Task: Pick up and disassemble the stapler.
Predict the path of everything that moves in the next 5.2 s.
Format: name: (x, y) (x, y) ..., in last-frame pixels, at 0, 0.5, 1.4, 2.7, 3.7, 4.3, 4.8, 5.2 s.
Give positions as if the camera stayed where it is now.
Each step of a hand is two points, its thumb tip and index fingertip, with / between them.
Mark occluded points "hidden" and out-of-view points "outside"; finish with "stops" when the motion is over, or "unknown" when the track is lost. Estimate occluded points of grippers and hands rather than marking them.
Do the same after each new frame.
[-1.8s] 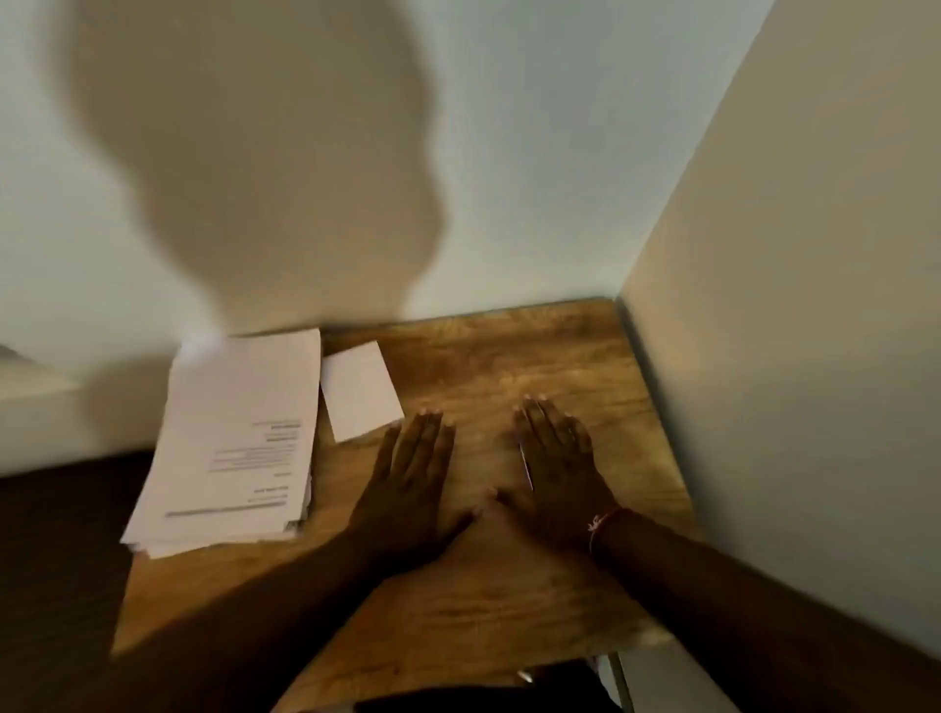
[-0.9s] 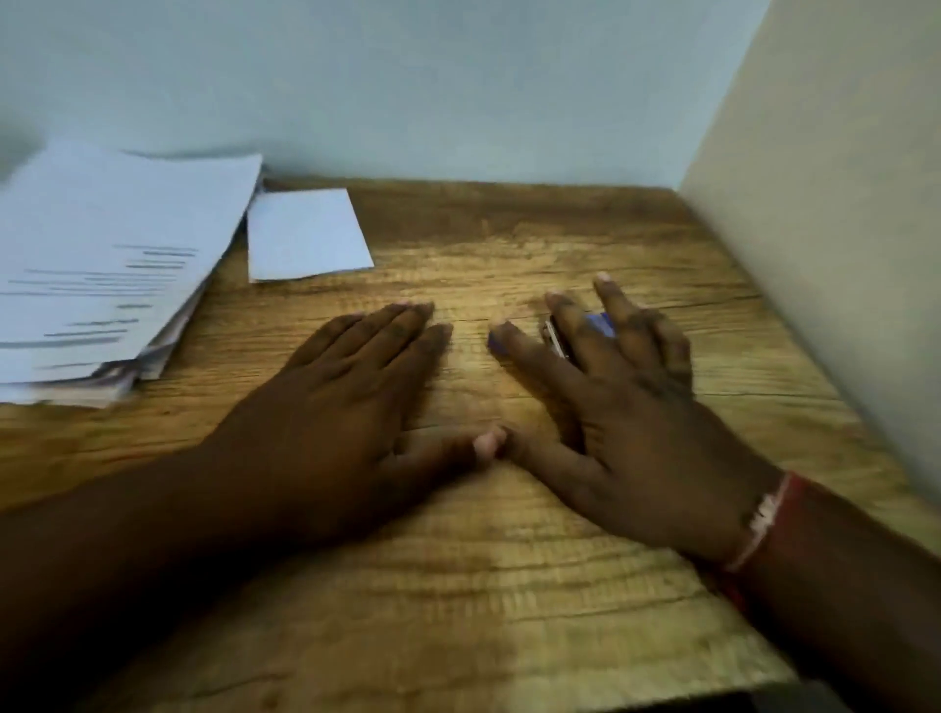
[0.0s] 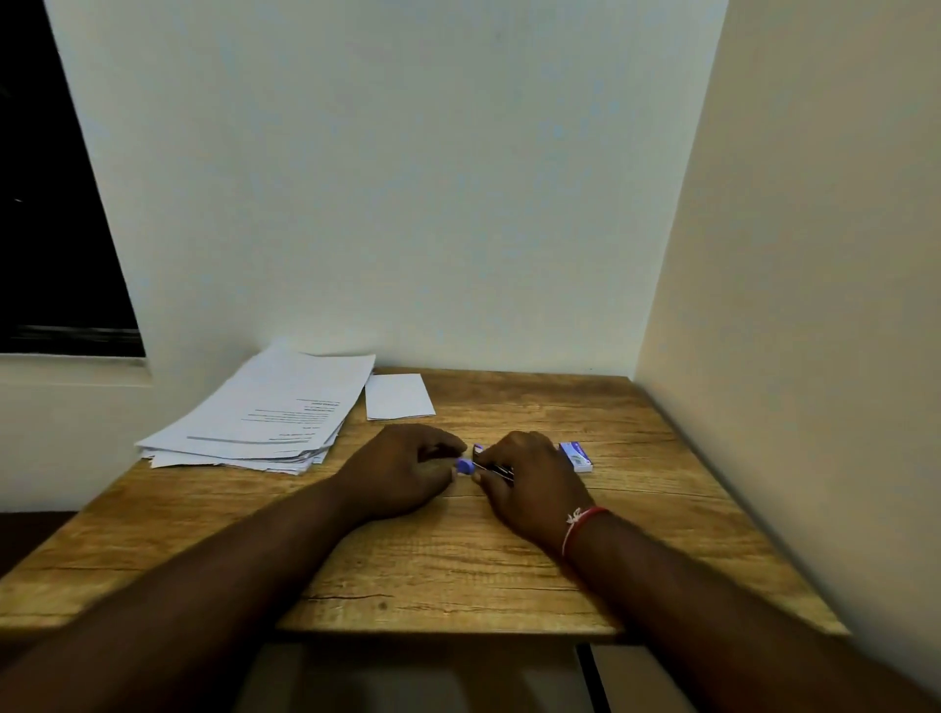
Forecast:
small metal stapler with blue tips: (488, 470) (488, 428) (432, 384) (434, 393) (450, 426) (444, 429) (437, 424) (451, 433)
left hand: (455, 470)/(465, 448) (445, 397)/(447, 396) (411, 374)/(406, 360) (416, 381)/(409, 366) (446, 413)/(440, 379) (426, 396)/(419, 376) (405, 370)/(403, 355) (427, 385)/(425, 360)
right hand: (475, 472)/(475, 460) (489, 410)/(482, 425) (462, 477)/(477, 389) (446, 480)/(445, 421) (456, 419)/(465, 376) (479, 407)/(482, 396) (464, 467)/(478, 453) (455, 433)/(459, 411)

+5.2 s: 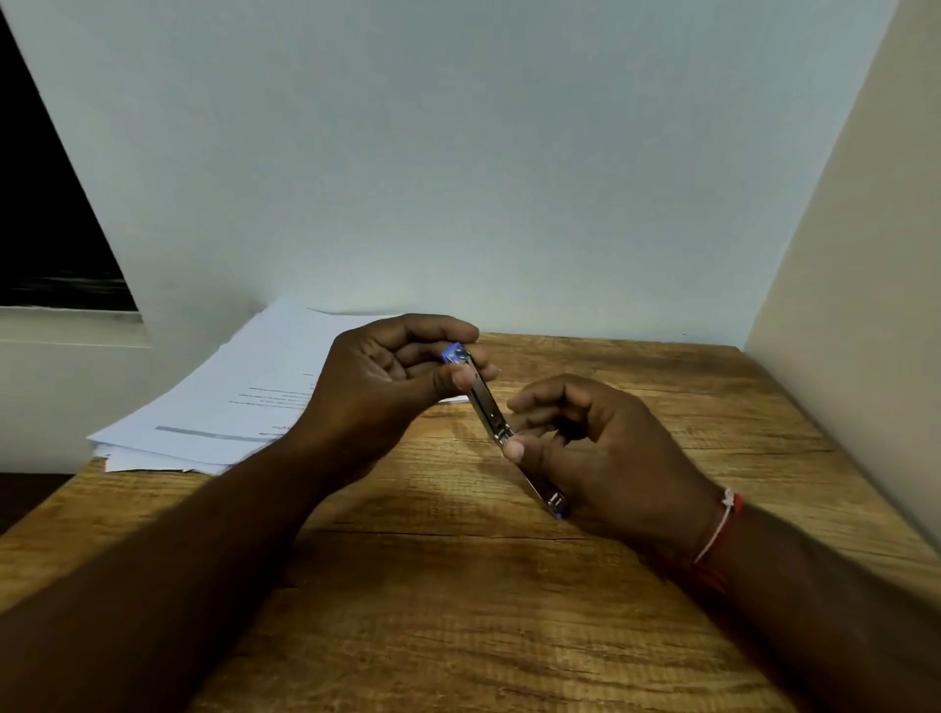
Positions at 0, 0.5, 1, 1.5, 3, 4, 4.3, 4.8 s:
small metal stapler with blue tips: (501, 432) (524, 435) (543, 434) (575, 463) (582, 461) (546, 433) (533, 428) (528, 435)
left hand: (468, 377)/(466, 336) (501, 399)/(501, 340) (493, 372)/(478, 347) (496, 395)/(496, 393) (497, 394)/(505, 393) (529, 414)/(519, 386) (516, 409)/(514, 384) (514, 390)/(515, 388)
right hand: (511, 448)/(516, 413) (521, 436)/(507, 414) (526, 422)/(522, 401) (535, 412)/(520, 404) (542, 407)/(529, 406) (548, 399)/(548, 371) (532, 409)/(538, 372) (530, 406)/(534, 373)

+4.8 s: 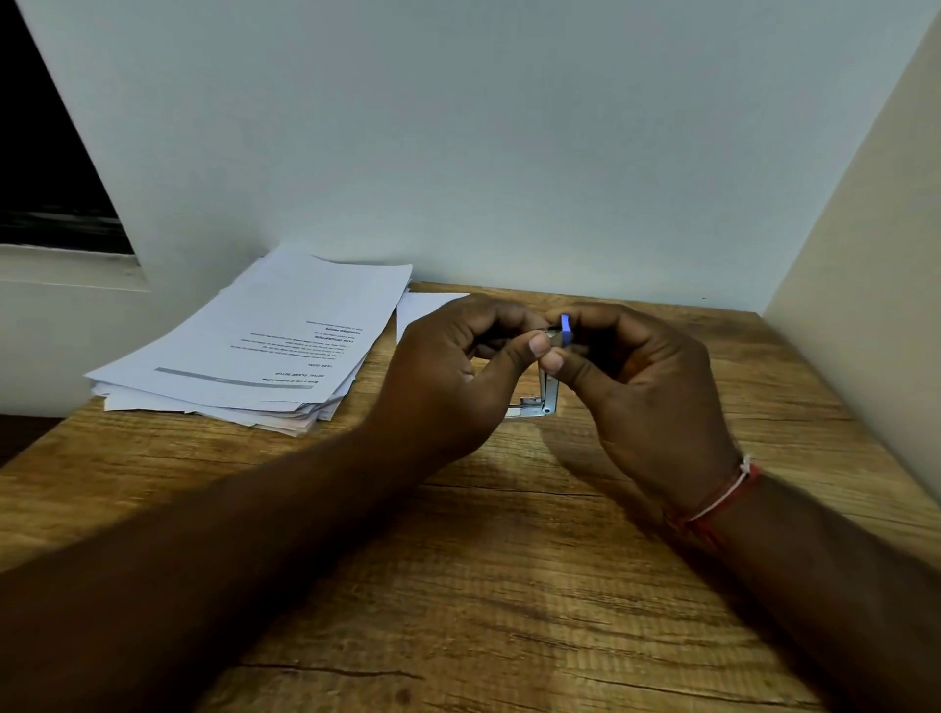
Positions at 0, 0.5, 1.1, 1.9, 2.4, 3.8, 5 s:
small metal stapler with blue tips: (545, 388) (547, 381) (609, 342) (602, 362) (552, 426) (514, 377) (496, 421)
left hand: (532, 341)/(534, 338) (523, 331)/(530, 329) (529, 379)/(526, 363) (548, 453)/(567, 400) (560, 395)/(566, 389) (533, 389)/(539, 342) (533, 422)/(505, 405)
right hand: (549, 357)/(555, 323) (554, 344)/(562, 315) (672, 299)/(666, 275) (651, 308)/(641, 286) (567, 335)/(545, 322) (571, 367)/(562, 338) (552, 398)/(543, 383)

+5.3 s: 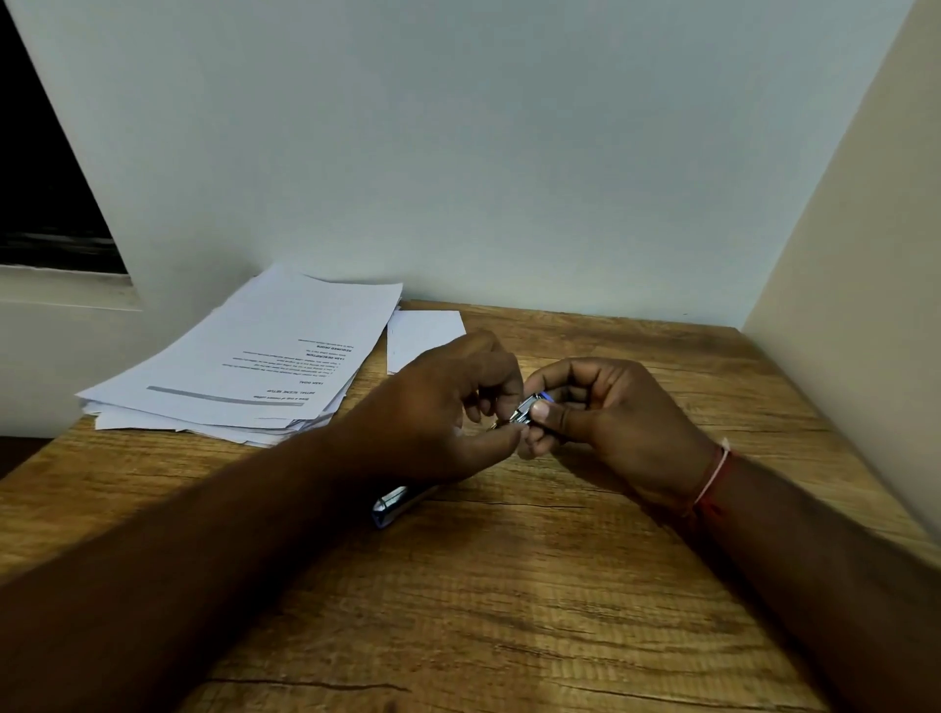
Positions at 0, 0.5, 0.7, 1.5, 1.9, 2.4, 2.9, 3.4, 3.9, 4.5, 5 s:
small metal stapler with blue tips: (493, 431) (494, 432) (494, 433) (491, 437) (479, 460) (481, 475) (494, 458) (500, 407) (527, 423) (522, 420) (527, 396)
left hand: (518, 431)/(499, 420) (526, 443)/(520, 411) (520, 440)/(498, 416) (509, 418)/(514, 401) (496, 421)/(512, 417) (500, 436)/(510, 436) (496, 467)/(499, 440) (499, 358)/(500, 399) (513, 409)/(528, 434) (509, 407)/(522, 436) (519, 412)/(521, 410)
right hand: (541, 411)/(531, 398) (546, 407)/(535, 394) (544, 409)/(533, 398) (560, 397)/(549, 386) (550, 409)/(538, 400) (543, 417)/(533, 408) (557, 409)/(545, 400) (575, 366)/(563, 351) (575, 350)/(562, 324) (564, 352)/(559, 335) (551, 370)/(592, 258)

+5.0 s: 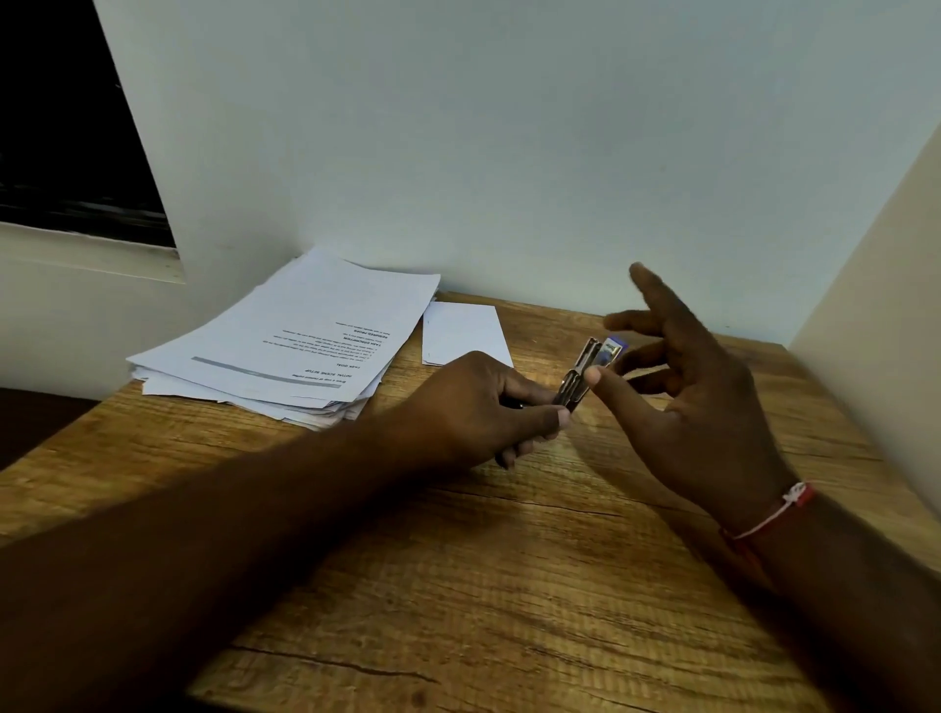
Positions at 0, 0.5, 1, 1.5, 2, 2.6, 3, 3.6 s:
small metal stapler with blue tips: (568, 397) (555, 385) (554, 385) (545, 386) (554, 385) (542, 383) (542, 381) (534, 399)
left hand: (557, 413)/(557, 411) (554, 397)/(552, 394) (552, 398)/(552, 390) (547, 391)/(551, 369) (543, 389)/(544, 388) (531, 382)/(536, 384) (528, 398)/(530, 372) (526, 423)/(544, 380)
right hand: (595, 373)/(649, 260) (566, 407)/(653, 261) (557, 409)/(623, 284) (602, 372)/(595, 360) (611, 375)/(605, 360) (610, 377)/(601, 367) (596, 401)/(592, 376) (582, 420)/(587, 407)

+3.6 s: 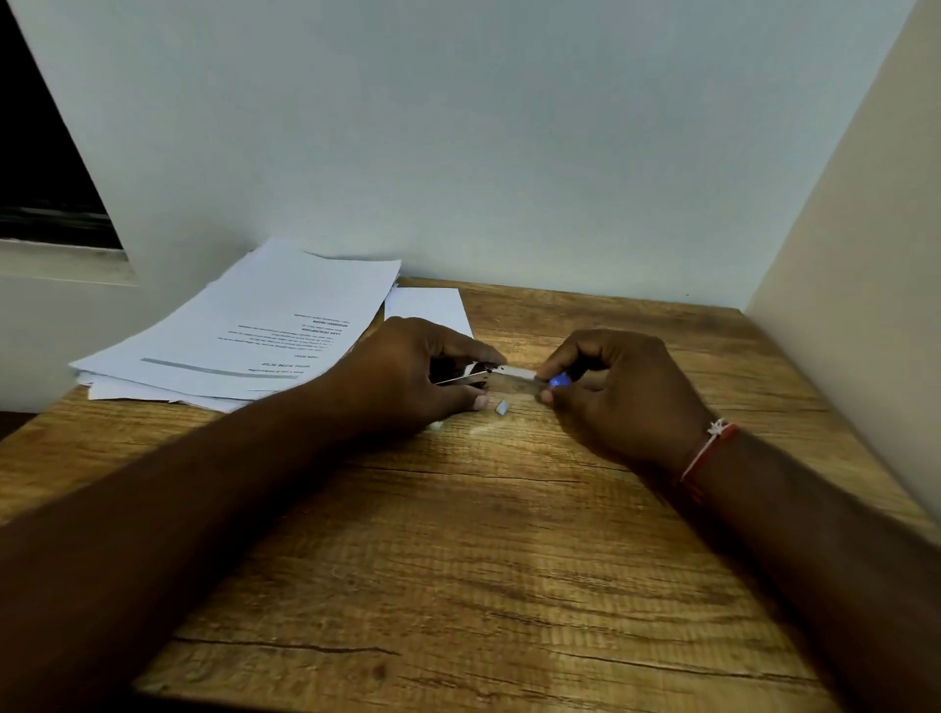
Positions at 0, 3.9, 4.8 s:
small metal stapler with blue tips: (494, 375) (482, 332) (490, 330)
left hand: (487, 399)/(503, 355) (476, 344)/(470, 322) (480, 322)/(460, 308)
right hand: (542, 393)/(546, 379) (561, 342)/(557, 312) (562, 338)/(558, 313)

